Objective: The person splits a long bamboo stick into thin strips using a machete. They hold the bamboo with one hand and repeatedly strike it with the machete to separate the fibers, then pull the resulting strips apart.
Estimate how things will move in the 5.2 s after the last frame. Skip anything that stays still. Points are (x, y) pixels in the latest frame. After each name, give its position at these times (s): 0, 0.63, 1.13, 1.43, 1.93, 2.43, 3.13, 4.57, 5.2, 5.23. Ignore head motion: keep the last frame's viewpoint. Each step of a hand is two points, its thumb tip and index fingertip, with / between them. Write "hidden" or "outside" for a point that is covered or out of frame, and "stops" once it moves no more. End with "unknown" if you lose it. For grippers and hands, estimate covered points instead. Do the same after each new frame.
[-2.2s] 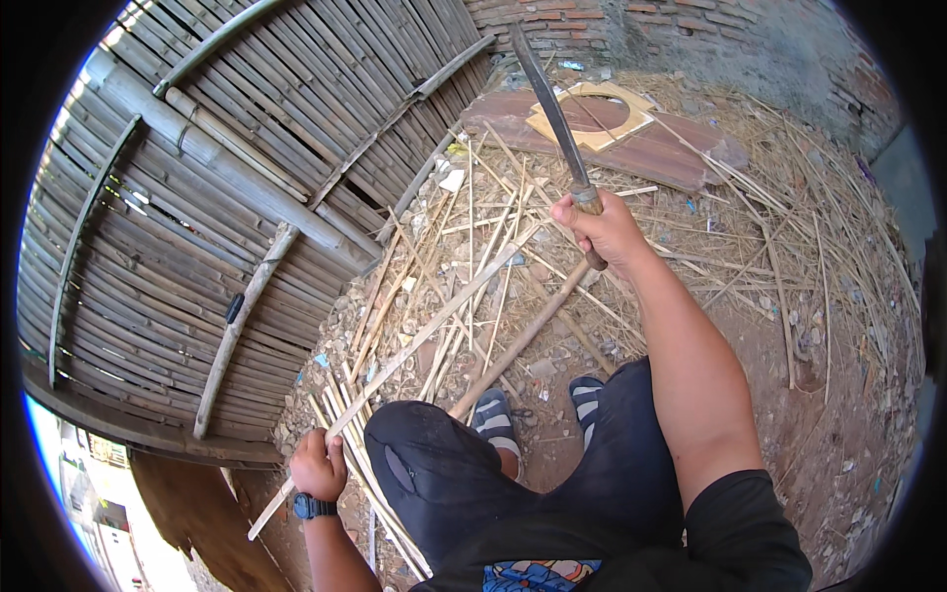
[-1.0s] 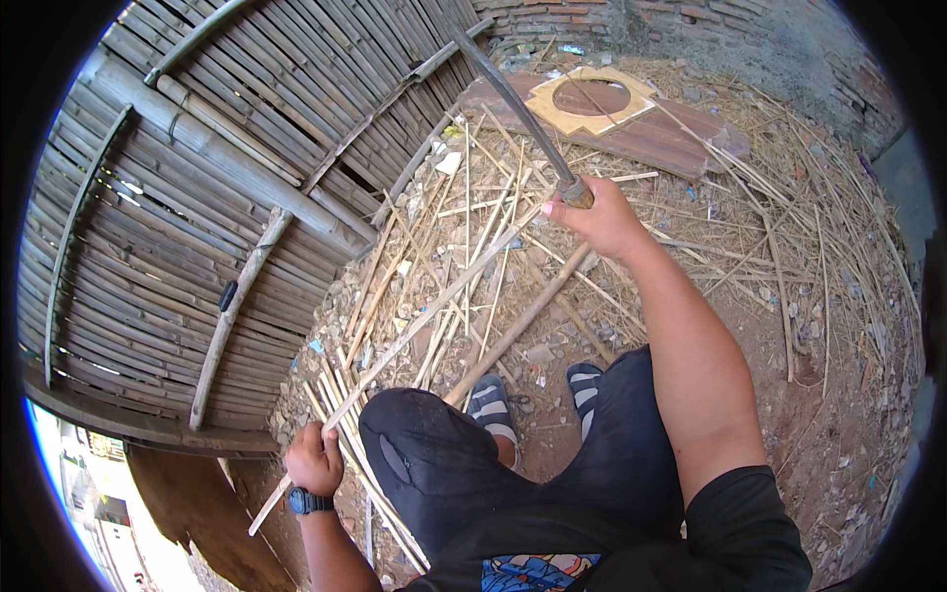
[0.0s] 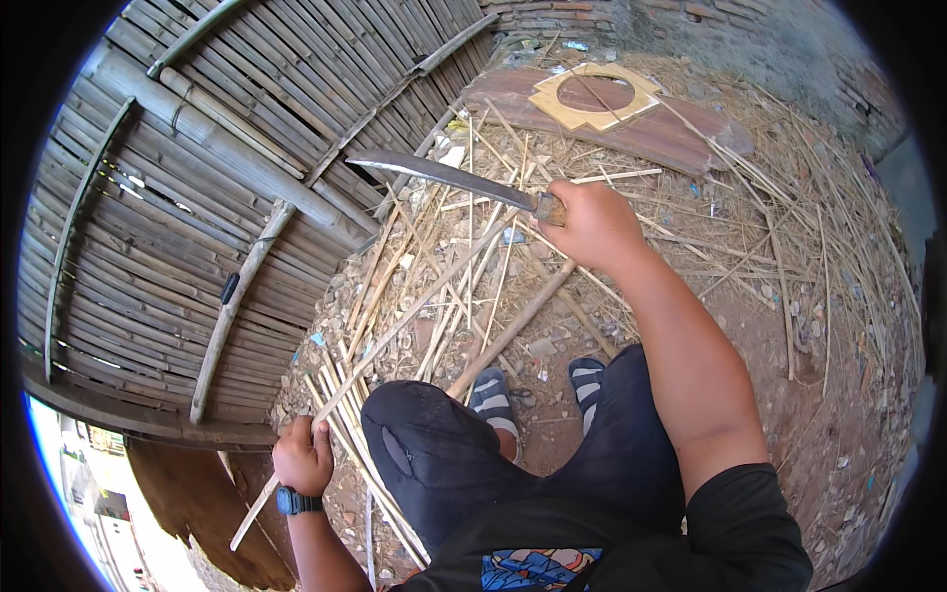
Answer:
machete with wooden handle: (476, 184) (464, 240) (456, 257) (443, 263) (453, 226) (471, 194) (465, 239) (520, 162) stops
long split bamboo strip: (370, 357) (355, 342) (364, 334) (393, 315) (401, 312) (397, 315) (386, 339) (383, 332) stops
left hand: (322, 422)/(313, 430) (313, 417)/(296, 418) (320, 417)/(313, 424) (330, 419)/(345, 452) (339, 424)/(352, 465) (338, 427)/(352, 464) (337, 428)/(335, 445) stops
right hand: (548, 229)/(557, 206) (536, 257)/(547, 235) (530, 264)/(539, 240) (519, 260)/(526, 239) (530, 233)/(542, 215) (540, 225)/(553, 206) (537, 255)/(548, 230) (547, 226)/(564, 218) stops

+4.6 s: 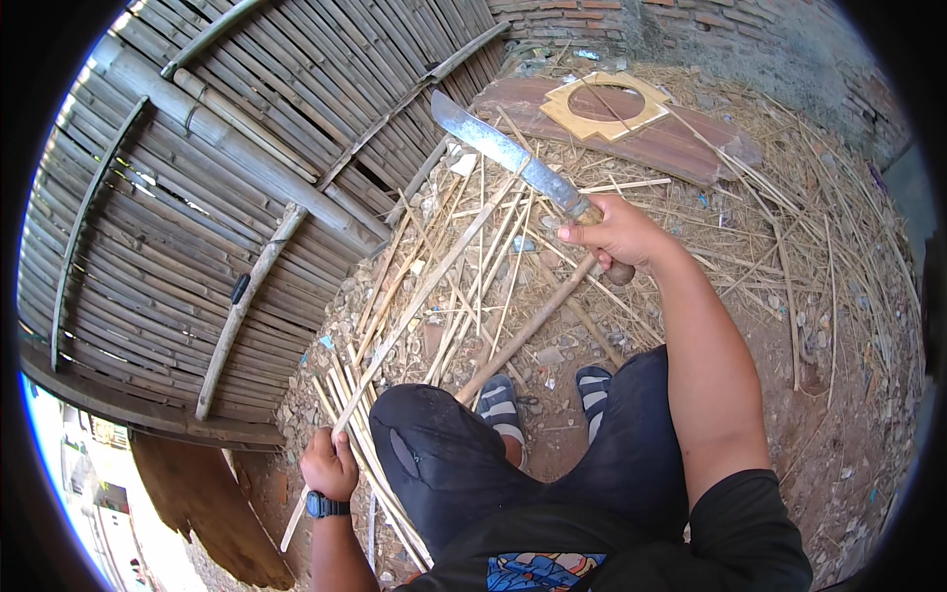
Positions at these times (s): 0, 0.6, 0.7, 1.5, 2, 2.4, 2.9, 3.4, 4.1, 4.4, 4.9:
machete with wooden handle: (533, 172) (533, 171) (533, 172) (532, 180) (526, 180) (540, 170) (532, 158) (506, 198) (539, 173) (453, 278) (458, 277)
long split bamboo strip: (394, 336) (390, 338) (390, 338) (383, 355) (385, 353) (387, 340) (384, 327) (395, 360) (387, 351) (394, 344) (396, 339)
left hand: (340, 433)/(335, 436) (342, 432)/(339, 440) (341, 433)/(338, 441) (335, 435)/(327, 436) (342, 433)/(333, 434) (342, 429)/(337, 433) (348, 426)/(350, 446) (345, 434)/(344, 456) (342, 429)/(338, 449) (358, 400)/(351, 421) (348, 414)/(340, 433)
right hand: (559, 235)/(575, 228) (562, 235)/(577, 229) (561, 236)/(576, 230) (559, 236)/(571, 233) (556, 235)/(573, 236) (557, 243)/(569, 240) (557, 226)/(565, 219) (566, 239)/(572, 216) (576, 225)/(587, 203) (530, 284)/(529, 261) (540, 267)/(537, 250)

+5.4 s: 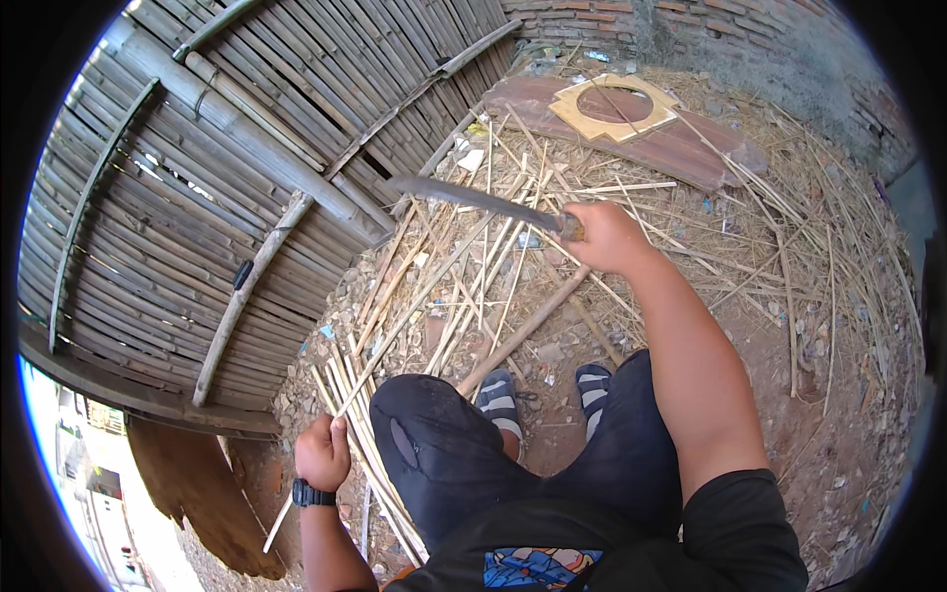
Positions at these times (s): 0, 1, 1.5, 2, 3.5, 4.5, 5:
machete with wooden handle: (500, 206) (469, 275) (515, 197) (508, 213) (458, 281) (471, 252) (481, 239)
long split bamboo strip: (383, 349) (398, 332) (372, 354) (374, 346) (360, 311) (400, 331) (395, 336)
left hand: (340, 419)/(334, 437) (338, 412)/(330, 421) (330, 419)/(316, 420) (329, 414)/(309, 416) (324, 406)/(317, 407) (347, 414)/(339, 415) (345, 416)/(336, 416)
right hand: (559, 248)/(561, 231) (549, 270)/(545, 252) (564, 247)/(566, 224) (572, 257)/(575, 236) (545, 285)/(536, 266) (548, 267)/(547, 244) (551, 269)/(550, 242)

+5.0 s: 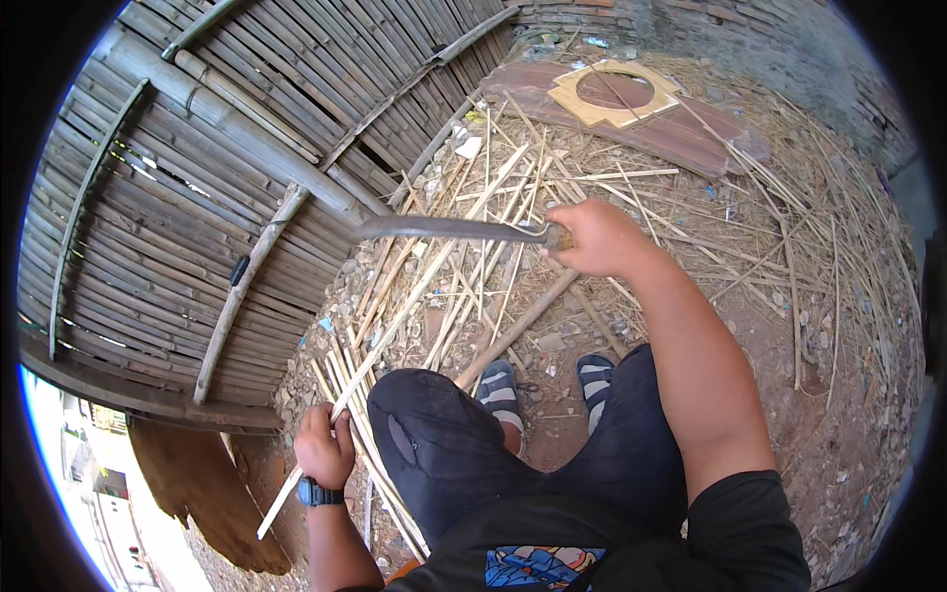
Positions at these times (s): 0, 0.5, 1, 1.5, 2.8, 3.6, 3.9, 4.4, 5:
machete with wooden handle: (476, 229) (524, 156) (515, 182) (487, 216) (501, 126) (529, 112) (588, 98) (525, 139) (472, 233)
long split bamboo strip: (391, 330) (381, 339) (379, 356) (383, 343) (390, 327) (414, 339) (401, 330) (371, 322) (372, 332)
left hand: (342, 414)/(333, 414) (337, 414)/(330, 416) (342, 413)/(330, 416) (338, 416)/(324, 416) (342, 416)/(341, 427) (356, 418)/(351, 428) (348, 416)/(344, 430) (329, 413)/(327, 427) (329, 414)/(321, 426)
right hand: (549, 260)/(548, 231) (559, 225)/(567, 211) (563, 232)/(571, 215) (555, 248)/(556, 225) (530, 226)/(535, 205) (528, 219)/(543, 220) (558, 189)/(570, 192) (577, 204)/(583, 178) (548, 256)/(547, 230)

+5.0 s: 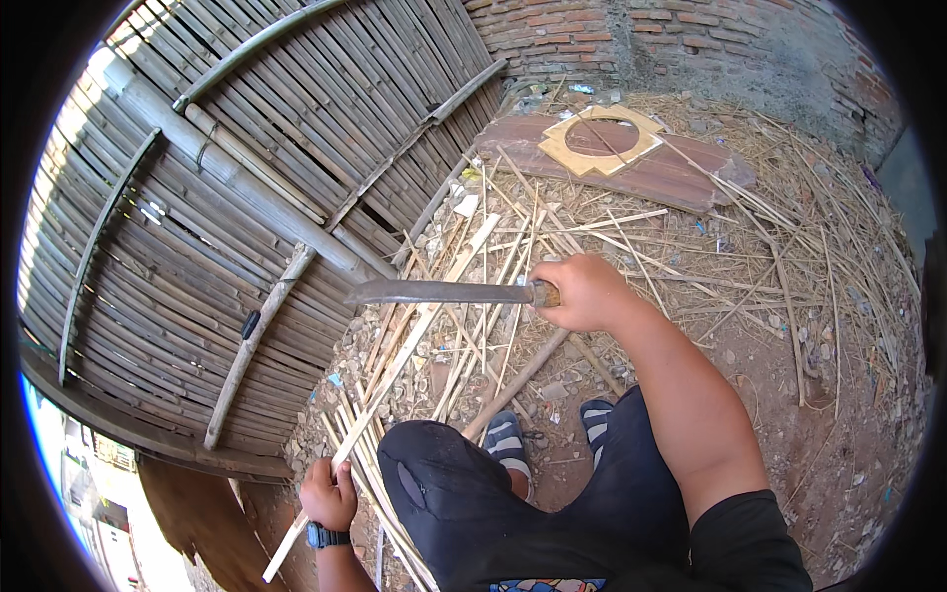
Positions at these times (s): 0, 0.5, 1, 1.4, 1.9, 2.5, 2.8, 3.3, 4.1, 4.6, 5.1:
machete with wooden handle: (471, 293) (451, 328) (467, 303) (459, 334) (495, 265) (571, 177) (582, 168) (603, 170) (636, 151) (559, 167) (513, 190)
long split bamboo strip: (382, 386) (393, 382) (386, 376) (391, 379) (384, 392) (421, 396) (425, 392) (425, 390) (433, 372) (419, 382) (402, 403)
right hand: (542, 310)/(540, 286) (531, 322)/(532, 302) (537, 313)/(538, 288) (536, 330)/(534, 305) (555, 299)/(561, 273) (564, 246)/(566, 243) (569, 240)/(572, 237) (577, 232)/(580, 230) (587, 215)/(589, 213) (560, 244)/(569, 241) (557, 260)/(566, 248)

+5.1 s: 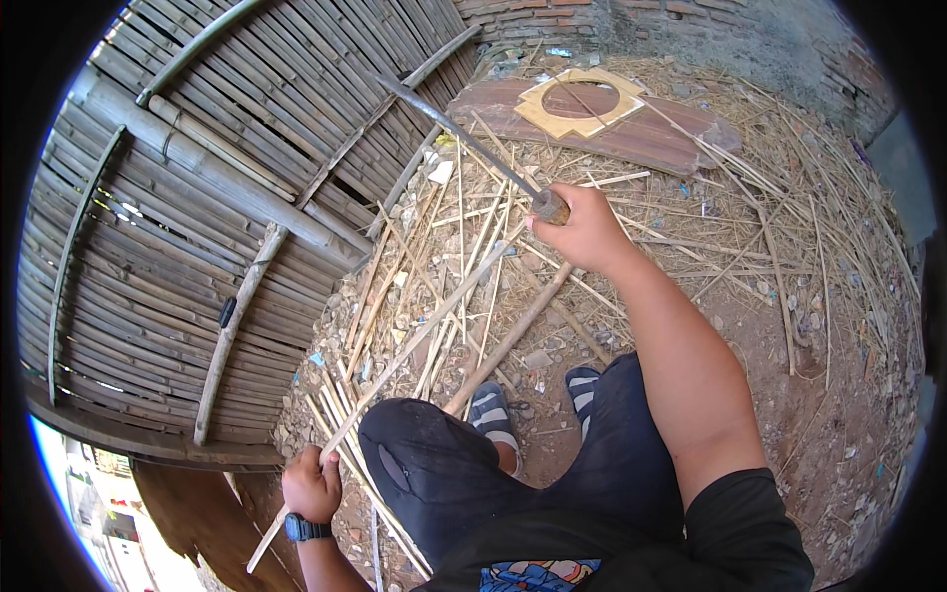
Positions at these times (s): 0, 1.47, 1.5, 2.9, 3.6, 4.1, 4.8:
machete with wooden handle: (482, 151) (450, 240) (440, 264) (459, 238) (420, 365) (430, 317) (533, 128)
long split bamboo strip: (379, 382) (366, 377) (365, 377) (373, 392) (393, 361) (400, 368) (418, 376)
left hand: (334, 452)/(322, 464) (337, 455)/(332, 475) (337, 454)/(331, 474) (343, 458)/(334, 478) (357, 455)/(355, 477) (360, 464)/(359, 485) (360, 476)/(362, 500)
right hand: (532, 223)/(542, 210) (525, 266)/(527, 242) (523, 272)/(525, 250) (518, 278)/(527, 259) (495, 334)/(494, 313) (504, 311)/(511, 290) (539, 213)/(540, 207)

